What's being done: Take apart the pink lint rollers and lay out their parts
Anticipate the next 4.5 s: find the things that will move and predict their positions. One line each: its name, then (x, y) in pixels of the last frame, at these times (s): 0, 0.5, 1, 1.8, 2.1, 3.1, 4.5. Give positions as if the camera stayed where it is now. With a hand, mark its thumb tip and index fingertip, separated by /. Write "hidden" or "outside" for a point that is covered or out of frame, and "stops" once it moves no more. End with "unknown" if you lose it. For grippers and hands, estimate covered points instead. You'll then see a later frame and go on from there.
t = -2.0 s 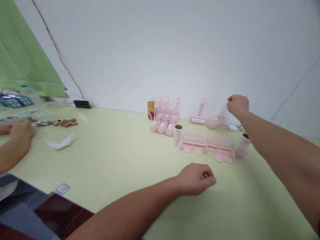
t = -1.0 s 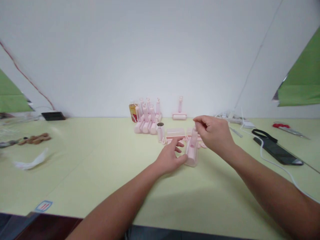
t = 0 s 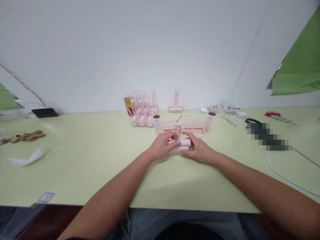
pink lint roller handle frame: (178, 135) (157, 122) (160, 125) (160, 124) (160, 125) (182, 133) (175, 160)
white adhesive roll: (181, 144) (167, 129) (170, 132) (170, 132) (171, 134) (199, 136) (184, 154)
translucent pink roller cover: (180, 151) (177, 146) (179, 141) (174, 146) (182, 146) hidden (200, 140)
left hand: (180, 143)/(178, 143) (158, 121)/(159, 122) (160, 123)/(161, 124) (160, 123)/(161, 124) (162, 125)/(163, 125) (182, 140)/(181, 133) (182, 141)/(181, 143)
right hand: (184, 154)/(182, 132) (184, 151)/(184, 135) (184, 144)/(188, 128) (181, 151)/(177, 141) (192, 150)/(185, 141) (190, 139)/(189, 133) (180, 160)/(178, 153)

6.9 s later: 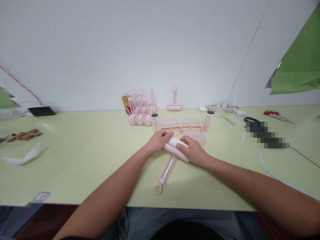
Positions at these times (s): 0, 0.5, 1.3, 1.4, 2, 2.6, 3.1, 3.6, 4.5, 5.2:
pink lint roller handle frame: (173, 159) (171, 150) (169, 139) (170, 141) (169, 158) stops
white adhesive roll: (178, 143) (182, 138) (186, 136) (188, 134) (187, 136) (181, 142) (179, 147) (179, 149) (179, 146) (181, 146)
left hand: (174, 133)/(169, 139) (180, 140)/(178, 138) (182, 135)/(177, 135) (182, 135)/(177, 135) (180, 146)/(174, 144) (172, 137)/(169, 139) (173, 142)/(176, 140) (170, 147)/(174, 144) (168, 139)/(170, 137) (177, 139)/(174, 143)
right hand: (177, 145)/(179, 144) (181, 142)/(181, 137) (186, 142)/(186, 130) (187, 139)/(186, 131) (188, 136)/(185, 131) (181, 143)/(178, 138) (180, 151)/(175, 144) (180, 154)/(176, 146) (180, 147)/(177, 143) (181, 145)/(177, 143)

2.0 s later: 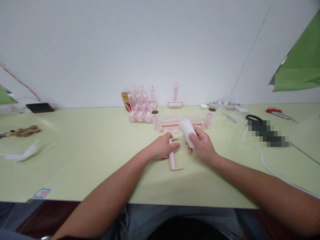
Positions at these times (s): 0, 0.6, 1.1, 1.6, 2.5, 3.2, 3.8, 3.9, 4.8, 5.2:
white adhesive roll: (189, 133) (182, 140) (180, 145) (180, 147) (180, 144) (181, 144) (181, 142) (181, 142) (178, 139) (178, 139)
left hand: (181, 144)/(175, 141) (173, 134)/(169, 137) (173, 140)/(176, 138) (170, 144)/(174, 141) (169, 137)/(171, 135) (178, 137)/(175, 140) (178, 137)/(173, 142) (177, 134)/(173, 141) (173, 129)/(170, 138) (172, 129)/(170, 138)
right hand: (189, 134)/(186, 129) (182, 141)/(178, 136) (180, 149)/(176, 142) (180, 152)/(176, 144) (181, 145)/(177, 141) (181, 143)/(178, 141) (183, 142)/(177, 139) (185, 142)/(177, 137) (187, 146)/(177, 135) (187, 146)/(177, 135)

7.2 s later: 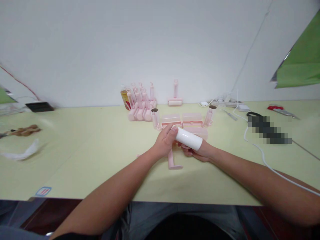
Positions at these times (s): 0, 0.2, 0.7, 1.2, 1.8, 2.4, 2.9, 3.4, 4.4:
white adhesive roll: (189, 139) (192, 142) (176, 128) (174, 129) (173, 128) (173, 128) (173, 128) (173, 128) (175, 130)
round pink end cap: hidden hidden (188, 140) (207, 114) (195, 128) (193, 131) (193, 129) (190, 134) (187, 140)
left hand: (178, 128)/(180, 135) (180, 130)/(184, 137) (161, 120)/(169, 124) (160, 119)/(167, 126) (159, 119)/(165, 125) (160, 119)/(166, 126) (160, 119)/(166, 126) (160, 119)/(165, 126) (164, 120)/(167, 127)
right hand: (181, 140)/(179, 141) (181, 138)/(180, 140) (185, 133)/(187, 138) (206, 114)/(207, 116) (195, 129)/(197, 130) (194, 132)/(194, 133) (193, 130)/(193, 131) (191, 135)/(190, 136) (186, 143)/(186, 141)

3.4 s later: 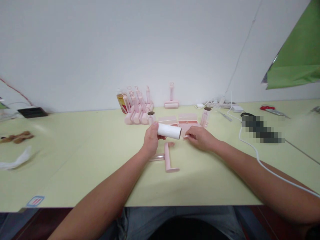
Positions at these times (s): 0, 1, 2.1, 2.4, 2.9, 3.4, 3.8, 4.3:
white adhesive roll: (169, 131) (171, 133) (171, 134) (175, 136) (179, 136) (181, 137) (183, 136) (186, 135)
left hand: (156, 123)/(161, 130) (160, 124)/(163, 130) (160, 124)/(163, 130) (164, 126)/(168, 132) (169, 129)/(173, 134) (172, 132)/(174, 139) (174, 134)/(174, 141) (176, 138)/(174, 148)
right hand: (187, 137)/(187, 138) (183, 145)/(183, 144) (185, 147)/(185, 143) (181, 149)/(180, 141) (182, 148)/(179, 135) (183, 147)/(179, 134) (183, 146)/(180, 138) (185, 145)/(183, 141)

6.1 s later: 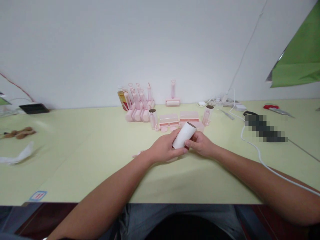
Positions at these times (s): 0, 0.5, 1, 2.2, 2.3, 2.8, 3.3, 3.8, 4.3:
left hand: (187, 152)/(187, 131) (183, 141)/(182, 133) (183, 142)/(182, 132) (182, 142)/(183, 138) (182, 142)/(182, 135) (183, 144)/(181, 134) (182, 140)/(182, 133) (181, 139)/(179, 132) (182, 139)/(179, 132)
right hand: (184, 143)/(181, 140) (185, 139)/(184, 140) (185, 139)/(186, 143) (186, 137)/(186, 137) (186, 136)/(187, 138) (186, 138)/(184, 133) (189, 135)/(187, 129) stops

